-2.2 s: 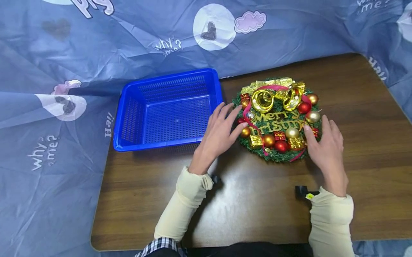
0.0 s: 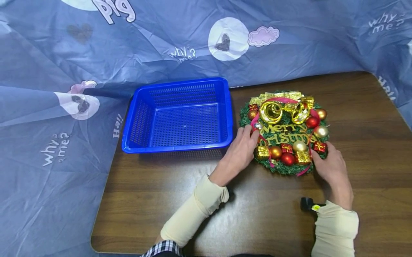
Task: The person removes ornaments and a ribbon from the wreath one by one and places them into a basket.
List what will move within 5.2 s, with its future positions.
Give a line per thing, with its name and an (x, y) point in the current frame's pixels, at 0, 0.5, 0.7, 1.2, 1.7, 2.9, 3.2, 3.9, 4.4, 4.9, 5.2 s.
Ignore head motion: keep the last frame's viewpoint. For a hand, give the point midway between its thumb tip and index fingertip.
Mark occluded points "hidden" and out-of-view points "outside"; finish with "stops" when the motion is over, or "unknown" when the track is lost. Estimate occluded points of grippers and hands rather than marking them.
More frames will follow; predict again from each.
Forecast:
small orange-gold ball ornament: hidden (233, 120) (213, 113) (189, 114) (192, 125) hidden hidden hidden (192, 143) stops
left hand: (249, 140) (232, 120) (214, 113) (190, 115) (191, 127) (195, 129) (203, 121) (233, 115) (247, 113) (251, 116) (251, 118)

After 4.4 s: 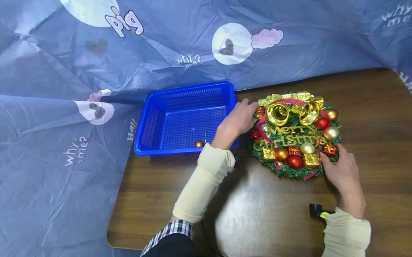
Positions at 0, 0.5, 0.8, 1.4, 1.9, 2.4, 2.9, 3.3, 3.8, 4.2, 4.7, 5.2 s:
patterned orange-gold ball ornament: (259, 116) hidden hidden hidden hidden hidden (258, 106) (234, 97) (211, 110) (207, 129) hidden hidden
left hand: (252, 115) (256, 118) (257, 120) (258, 117) (259, 116) (255, 115) (253, 107) (233, 99) (211, 111) (204, 130) (209, 128) (222, 119)

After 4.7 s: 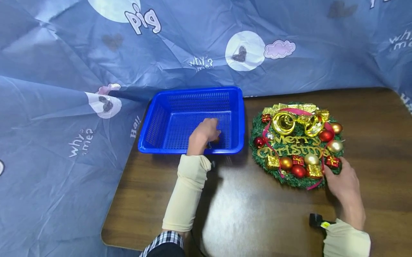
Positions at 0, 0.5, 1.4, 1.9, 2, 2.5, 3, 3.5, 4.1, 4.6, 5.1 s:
orange-gold ball ornament: (286, 163) (286, 163) (286, 163) (286, 163) (286, 163) (286, 163) (287, 163) (288, 164) (292, 160) (283, 138) (263, 121)
left hand: (216, 131) (230, 123) (258, 123) (273, 133) (276, 135) (284, 153) (286, 161) (283, 162) (284, 159) (279, 138) (260, 120)

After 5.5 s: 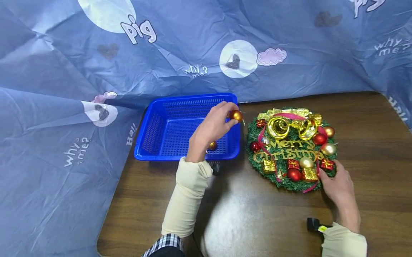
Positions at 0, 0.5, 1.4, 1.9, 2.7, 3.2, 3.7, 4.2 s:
orange-gold ball ornament: (236, 116) (208, 120) (194, 134) (188, 141) stops
left hand: (235, 116) (207, 120) (207, 125) (218, 122) (242, 121) (256, 121) (276, 124) (289, 126)

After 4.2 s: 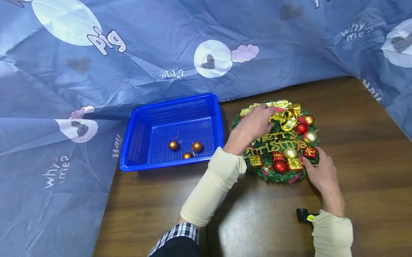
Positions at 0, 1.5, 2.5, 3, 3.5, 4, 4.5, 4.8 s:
orange-gold ball ornament: (309, 120) (309, 120) (309, 120) hidden hidden hidden (316, 126) (316, 127)
left hand: (268, 119) (297, 119) (307, 118) (312, 119) (308, 122) (308, 122) (308, 123) (311, 125)

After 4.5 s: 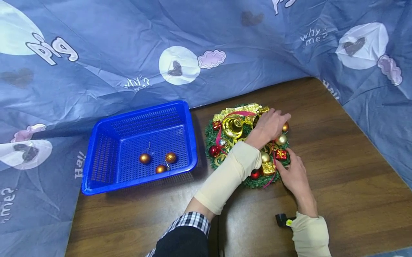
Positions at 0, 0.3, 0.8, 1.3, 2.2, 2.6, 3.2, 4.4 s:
orange-gold ball ornament: (285, 127) (285, 128) (287, 126) (281, 124) (240, 116) (216, 116) (171, 120) (164, 140)
left hand: (277, 124) (280, 126) (281, 126) (276, 124) (238, 116) (215, 117) (171, 119) (163, 139)

